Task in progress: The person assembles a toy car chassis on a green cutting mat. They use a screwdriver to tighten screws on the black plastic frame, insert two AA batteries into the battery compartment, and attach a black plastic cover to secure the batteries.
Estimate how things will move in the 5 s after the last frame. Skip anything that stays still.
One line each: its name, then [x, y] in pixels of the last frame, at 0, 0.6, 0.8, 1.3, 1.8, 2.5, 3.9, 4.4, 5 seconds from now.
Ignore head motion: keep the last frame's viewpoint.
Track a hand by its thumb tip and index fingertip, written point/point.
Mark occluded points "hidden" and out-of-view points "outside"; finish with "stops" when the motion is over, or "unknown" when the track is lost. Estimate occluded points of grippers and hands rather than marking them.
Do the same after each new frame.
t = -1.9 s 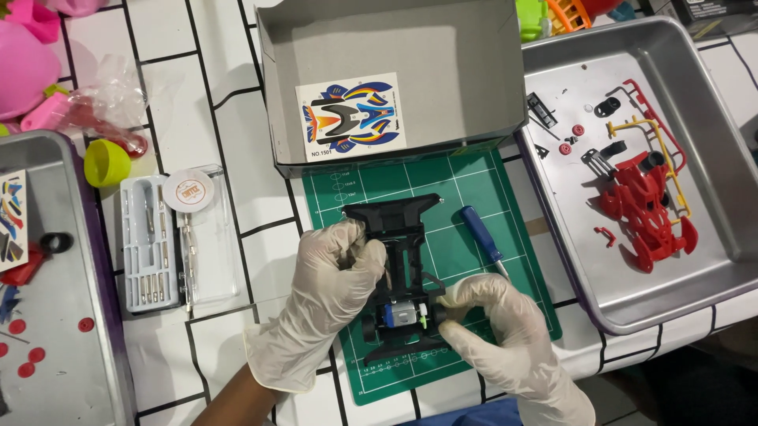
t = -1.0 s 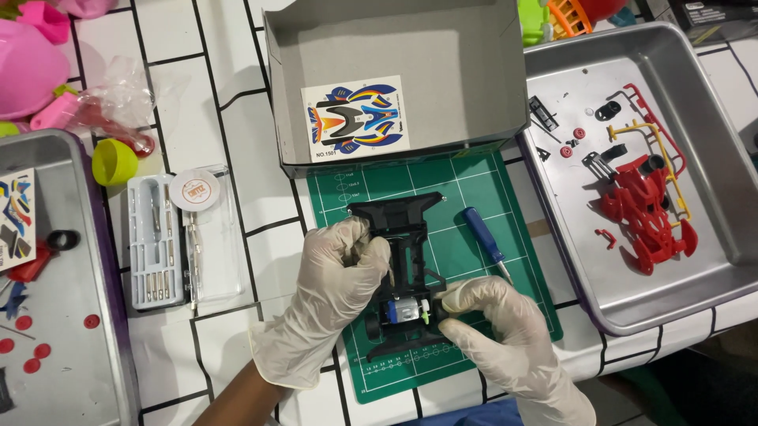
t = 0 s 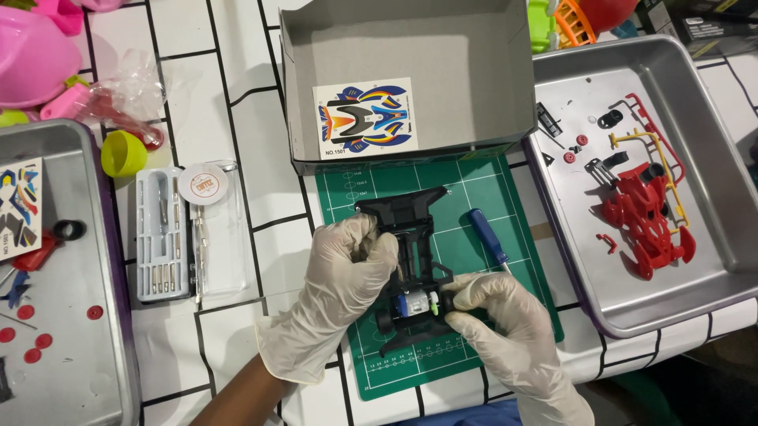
left hand: [390, 242]/[355, 260] [387, 241]/[353, 263] [387, 240]/[351, 262] [388, 240]/[348, 262] [391, 265]/[362, 275] [400, 262]/[376, 285] [406, 249]/[372, 273] [412, 248]/[375, 272] [418, 259]/[383, 283]
right hand: [455, 318]/[463, 305] [460, 308]/[463, 295] [458, 313]/[469, 293] [461, 312]/[469, 290] [471, 303]/[476, 286] [423, 318]/[433, 288] [423, 314]/[426, 290] [427, 322]/[436, 278] [440, 258]/[457, 203]

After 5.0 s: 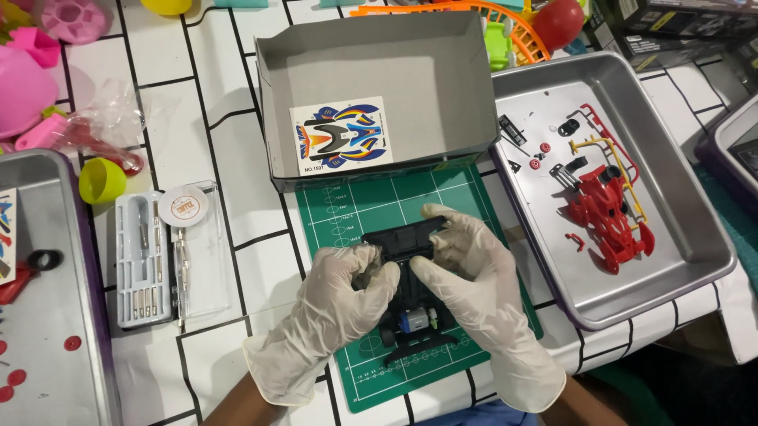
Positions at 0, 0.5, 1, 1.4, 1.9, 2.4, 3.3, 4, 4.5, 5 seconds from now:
left hand: [396, 265]/[364, 291] [394, 266]/[365, 294] [370, 243]/[330, 268] [375, 244]/[335, 271] [376, 255]/[384, 273] [382, 255]/[370, 264] [378, 267]/[371, 268] [377, 264]/[372, 262] [374, 257]/[368, 261] [373, 245]/[370, 261]
right hand: [416, 262]/[430, 210] [417, 264]/[427, 214] [427, 254]/[442, 211] [401, 254]/[405, 209] [406, 250]/[406, 218] [411, 246]/[414, 229] [395, 257]/[403, 246] [386, 257]/[395, 255] [389, 260]/[391, 254] [403, 249]/[403, 242]

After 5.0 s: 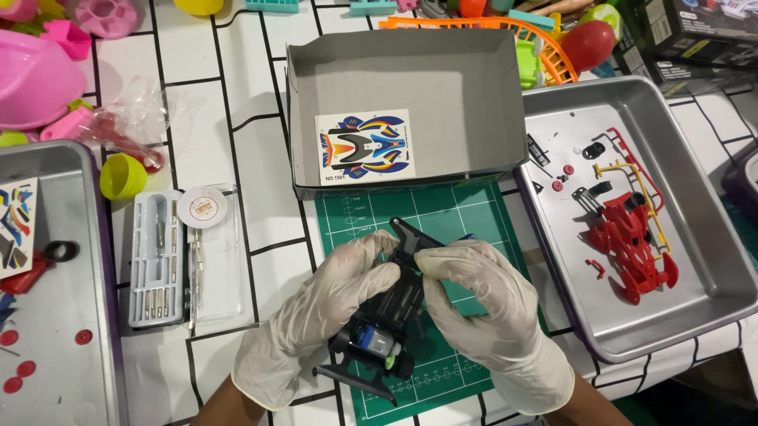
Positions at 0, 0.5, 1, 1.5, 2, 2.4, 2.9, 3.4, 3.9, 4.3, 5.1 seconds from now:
left hand: [399, 263]/[392, 278] [395, 259]/[390, 262] [382, 251]/[368, 243] [393, 257]/[380, 271] [390, 261]/[364, 274] [390, 267]/[374, 281] [388, 262]/[361, 285] [388, 269]/[356, 300] [397, 277]/[378, 274] [387, 266]/[351, 299] [395, 274]/[374, 293]
right hand: [428, 268]/[433, 264] [452, 265]/[446, 267] [420, 265]/[428, 273] [413, 269]/[418, 274] [430, 263]/[442, 255] [412, 280]/[419, 250] [424, 267]/[445, 258] [408, 270]/[421, 282] [412, 273]/[435, 286] [411, 276]/[430, 289] [417, 272]/[436, 286]

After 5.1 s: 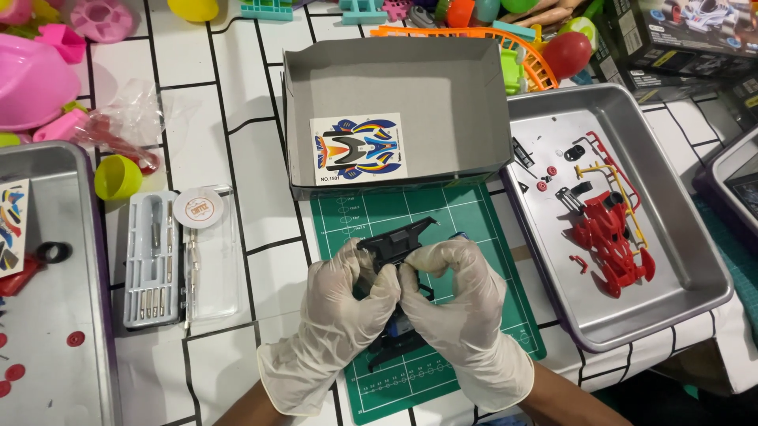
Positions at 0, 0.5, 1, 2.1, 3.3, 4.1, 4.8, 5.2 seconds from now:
left hand: [387, 267]/[367, 286] [376, 253]/[349, 278] [383, 255]/[363, 271] [340, 235]/[333, 265] [357, 270]/[347, 271] [362, 259]/[349, 270] [377, 253]/[366, 260] [378, 249]/[369, 260]
right hand: [409, 262]/[427, 273] [450, 270]/[453, 244] [421, 314]/[429, 287] [430, 310]/[451, 265] [449, 312]/[454, 288] [446, 313]/[448, 281] [441, 310]/[439, 285] [441, 307]/[437, 283]

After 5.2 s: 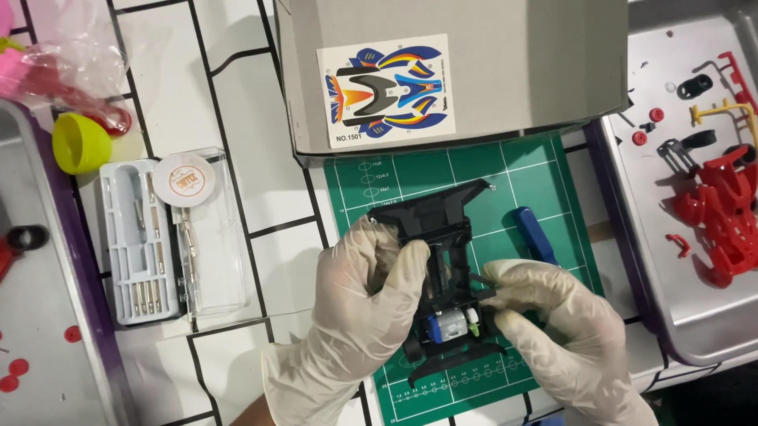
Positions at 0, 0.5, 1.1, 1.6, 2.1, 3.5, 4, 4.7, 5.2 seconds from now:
blue and white AA battery: hidden hidden outside outside hidden [495, 301] [475, 309] [472, 294] [482, 292]
left hand: [420, 247]/[408, 261] [426, 253]/[407, 274] [419, 249]/[397, 277] [421, 233]/[410, 237] [428, 261]/[392, 299] [447, 272]/[423, 287] [445, 264]/[426, 268] [457, 277]/[448, 262] [458, 269]/[437, 261]
right hand: [504, 322]/[497, 287] [490, 343]/[507, 286] [449, 353]/[460, 329] outside outside [494, 305]/[547, 281] [464, 308]/[489, 283] [468, 296]/[516, 323] [476, 296]/[501, 261]

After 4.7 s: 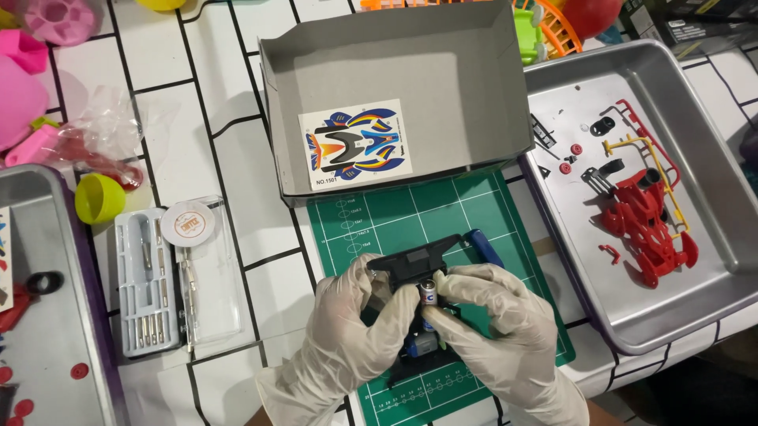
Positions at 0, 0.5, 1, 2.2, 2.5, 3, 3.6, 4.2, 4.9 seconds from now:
blue and white AA battery: [428, 302] [433, 299] [438, 295] [434, 303] [436, 321] [427, 313] [436, 300] [422, 300] hidden
left hand: [413, 288]/[407, 278] [415, 283]/[401, 279] [418, 286]/[409, 291] [412, 285]/[403, 261] [421, 293]/[405, 259] [420, 291]/[407, 263] [442, 312]/[421, 256] [434, 308]/[423, 273] [438, 326]/[415, 273]
right hand: [424, 304]/[462, 322] [430, 302]/[444, 271] [434, 299]/[438, 269] [473, 283]/[476, 278] [459, 303]/[483, 312] [449, 315]/[446, 304] [456, 312]/[452, 299] [460, 294]/[475, 278] [408, 297]/[415, 299]

